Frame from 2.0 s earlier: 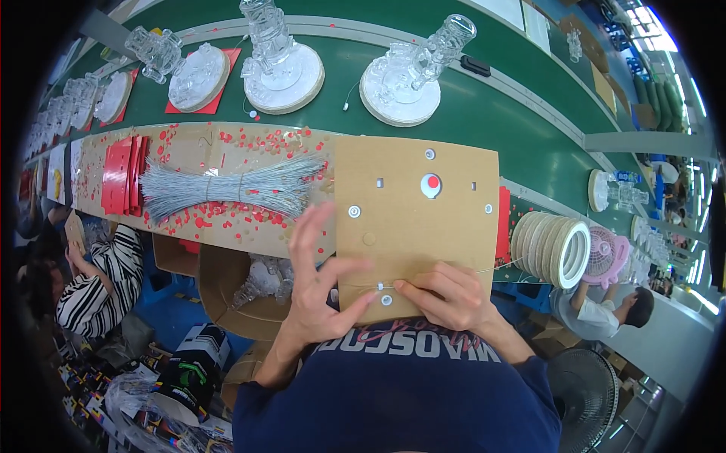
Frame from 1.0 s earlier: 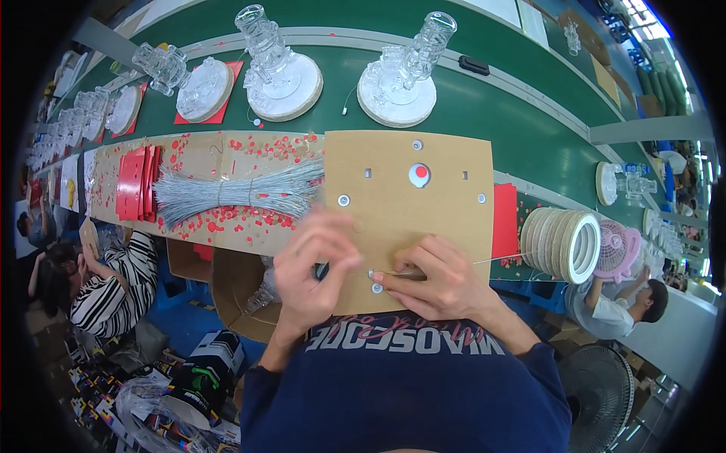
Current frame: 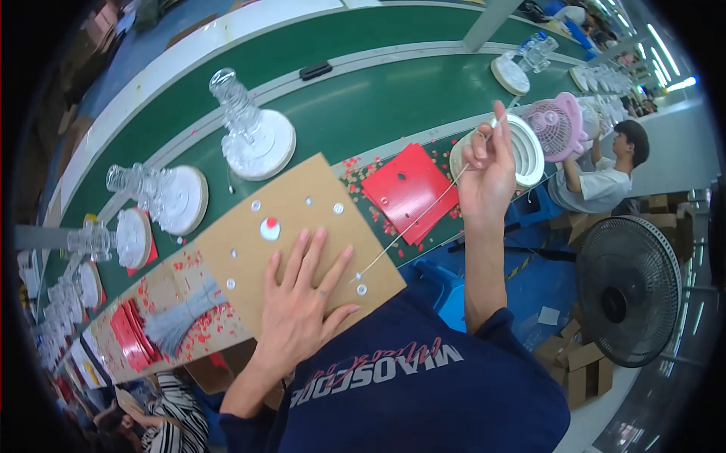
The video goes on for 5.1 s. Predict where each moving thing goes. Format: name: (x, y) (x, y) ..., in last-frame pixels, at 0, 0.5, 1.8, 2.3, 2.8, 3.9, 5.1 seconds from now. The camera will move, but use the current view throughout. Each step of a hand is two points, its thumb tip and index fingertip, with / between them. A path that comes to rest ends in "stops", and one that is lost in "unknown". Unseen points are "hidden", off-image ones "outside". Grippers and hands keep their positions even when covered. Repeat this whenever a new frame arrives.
red and brown cardboard sheet: (301, 249) (296, 262) (294, 272) (298, 268) (293, 263) (320, 260) (320, 260)
thin silver wire tie: (403, 234) (398, 244) (392, 263) (391, 259) (385, 272) (392, 270) (376, 288)
left hand: (351, 306)/(345, 250) (343, 300)/(332, 242) (353, 296)/(316, 228) (356, 300)/(322, 226) (330, 260)/(303, 211) (288, 240)/(275, 189) (274, 258)/(225, 203)
right hand: (507, 129)/(498, 104) (478, 78)/(462, 67) (376, 218)/(339, 198) (375, 220)/(340, 203) (371, 223)/(340, 205) (345, 209)/(330, 201) (324, 236)/(281, 236)

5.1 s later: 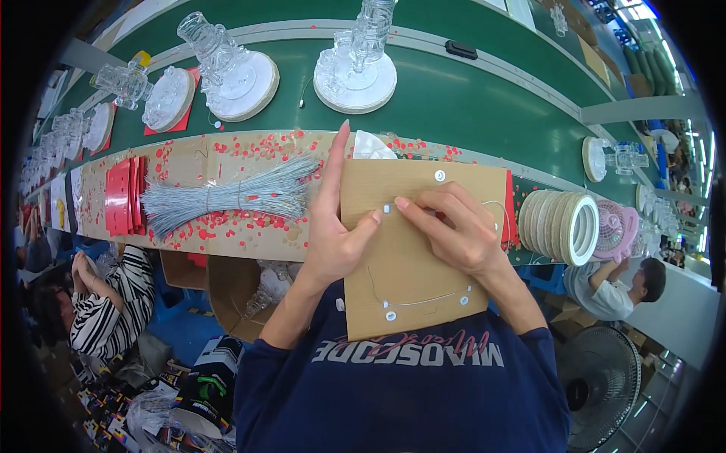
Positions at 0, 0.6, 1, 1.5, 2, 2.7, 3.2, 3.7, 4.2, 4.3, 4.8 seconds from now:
red and brown cardboard sheet: (422, 243) (420, 246) (419, 246) (420, 249) (420, 248) (414, 245) (406, 228) (406, 217) (408, 214) (411, 211) (415, 213)
thin silver wire tie: (454, 294) (450, 296) (449, 298) (451, 298) (452, 298) (452, 295) (454, 283) (447, 280) (453, 274) (457, 271) (444, 281)
left hand: (371, 214)/(345, 125) (372, 214)/(342, 128) (371, 217)/(344, 128) (374, 218)/(347, 130) (373, 222)/(363, 142) (357, 210)/(381, 177) (345, 190)/(349, 184) (337, 188)/(330, 194) (340, 184)/(332, 189) (342, 186)/(335, 187) (354, 232)/(348, 200)
right hand: (427, 219)/(399, 200) (436, 235)/(409, 212) (435, 237)/(399, 208) (438, 237)/(410, 208) (439, 232)/(410, 209) (421, 228)/(411, 199) (459, 263)/(480, 238) (447, 259)/(463, 225) (452, 274)/(462, 249) (459, 271)/(467, 245) (380, 188)/(379, 134)

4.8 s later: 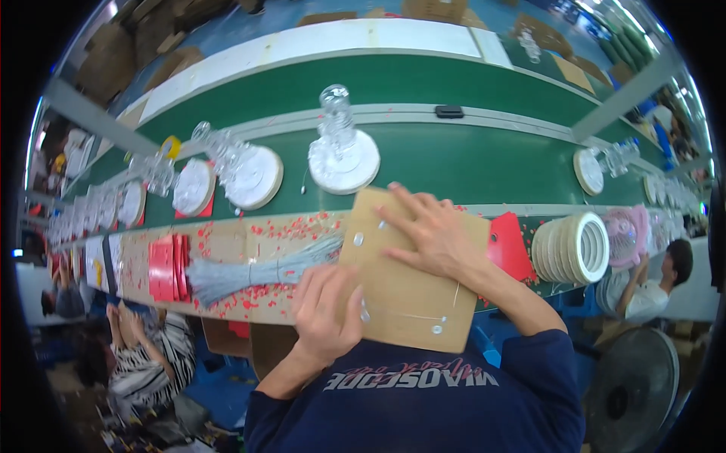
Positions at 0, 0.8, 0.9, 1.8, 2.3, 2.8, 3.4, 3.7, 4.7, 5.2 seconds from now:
red and brown cardboard sheet: (411, 270) (416, 300) (417, 300) (422, 301) (416, 303) (415, 300) (421, 298) stops
thin silver wire tie: (437, 318) (432, 349) (433, 348) (439, 345) (432, 346) (433, 345) (439, 341) stops
left hand: (362, 291)/(353, 268) (385, 269)/(388, 261) (387, 269)/(389, 263) (394, 279)/(405, 268) (392, 277)/(400, 270) (397, 279)/(392, 276) (385, 273)/(377, 268) (385, 269)/(386, 264) (391, 272)/(411, 251) (396, 275)/(411, 256)
right hand: (384, 254)/(376, 211) (434, 255)/(428, 247) (434, 254)/(428, 247) (423, 262)/(420, 258) (416, 266)/(417, 260) (415, 263)/(417, 258) (407, 261)/(407, 257) (414, 266)/(409, 259) (411, 262)/(419, 253) (421, 259)/(422, 254)

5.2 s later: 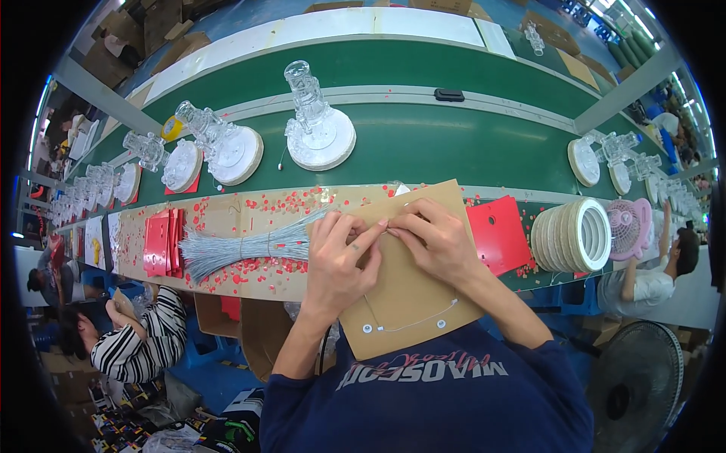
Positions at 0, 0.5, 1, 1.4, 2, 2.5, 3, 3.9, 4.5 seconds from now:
red and brown cardboard sheet: (399, 270) (405, 271) (407, 270) (404, 276) (409, 293) (412, 286) (405, 287) (413, 266) (486, 214)
thin silver wire tie: (417, 322) (423, 321) (424, 318) (423, 321) (432, 318) (437, 313) (434, 313) (446, 292) hidden
left hand: (371, 245)/(386, 222) (375, 244)/(386, 227) (379, 237)/(380, 216) (386, 238)/(385, 215) (409, 236)/(403, 205) (411, 231)/(400, 206) (402, 226)/(399, 196) (412, 200)/(410, 177) (314, 108)/(277, 103)
right hand: (398, 229)/(398, 221) (402, 228)/(397, 220) (401, 231)/(395, 216) (407, 229)/(403, 215) (429, 223)/(417, 216) (429, 219)/(426, 213) (421, 220)/(418, 211) (488, 163)/(489, 143) (497, 233)/(505, 210)

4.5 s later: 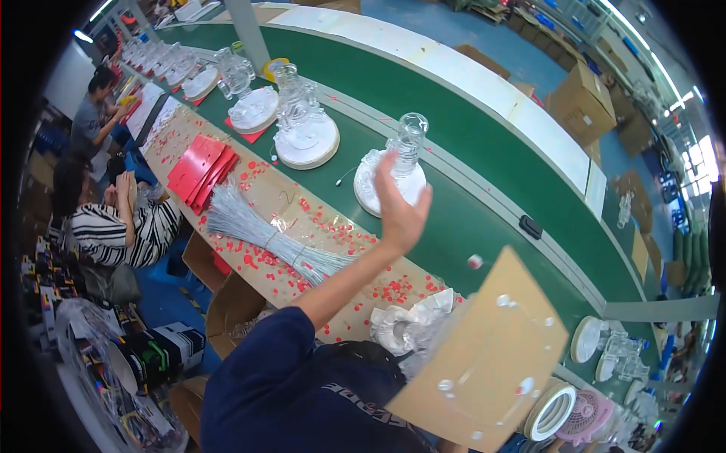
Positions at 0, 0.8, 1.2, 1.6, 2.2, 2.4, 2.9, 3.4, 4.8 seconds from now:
red and brown cardboard sheet: (488, 351) (486, 263) (495, 265) stops
clear ornament with round white base: (429, 345) (517, 268) (512, 263) stops
clear ornament with round white base: (394, 170) (394, 170) (381, 186) (447, 365) (443, 383) (441, 380) (427, 358) (425, 338) (408, 350)
left hand: (427, 189)/(399, 157) (354, 120)/(325, 91) (373, 146)/(365, 134) (406, 250)/(429, 266) (411, 326)/(433, 341) (405, 343)/(426, 354) (408, 402)/(429, 384) (408, 383)/(426, 370) (373, 421)/(368, 428)
right hand: (485, 370)/(504, 356) (502, 263)/(503, 261) (454, 248)/(457, 243) (508, 409)/(501, 383) (501, 411)/(499, 392) (497, 404)/(497, 386) (471, 411)/(476, 388) (405, 436)/(406, 434) (390, 429)/(399, 420)

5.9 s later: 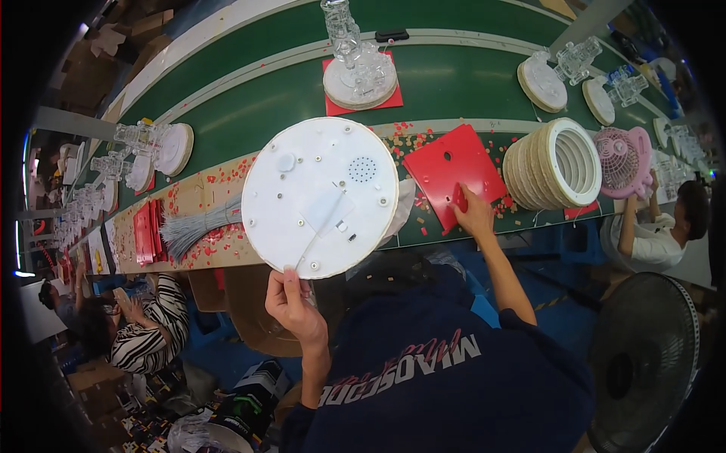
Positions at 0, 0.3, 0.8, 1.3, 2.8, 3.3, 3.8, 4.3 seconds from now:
clear ornament with round white base: (320, 198) (323, 197) (321, 196) (284, 239) hidden hidden hidden hidden
red and brown cardboard sheet: (454, 176) (457, 175) (450, 171) (332, 169) (331, 215) (331, 228) stops
left hand: (284, 268)/(298, 286) (286, 265)/(301, 285) (287, 265)/(301, 283) (290, 278)/(312, 284) (287, 261)/(279, 239) (292, 252)/(260, 232) (299, 234)/(268, 202) (271, 225)/(246, 203)
right hand: (445, 214)/(458, 184) (438, 221)/(457, 188) (497, 178)/(497, 173) (447, 142)/(431, 143) (433, 193)/(424, 166) (386, 200)/(365, 149) (381, 193)/(353, 128) (373, 197)/(349, 151)

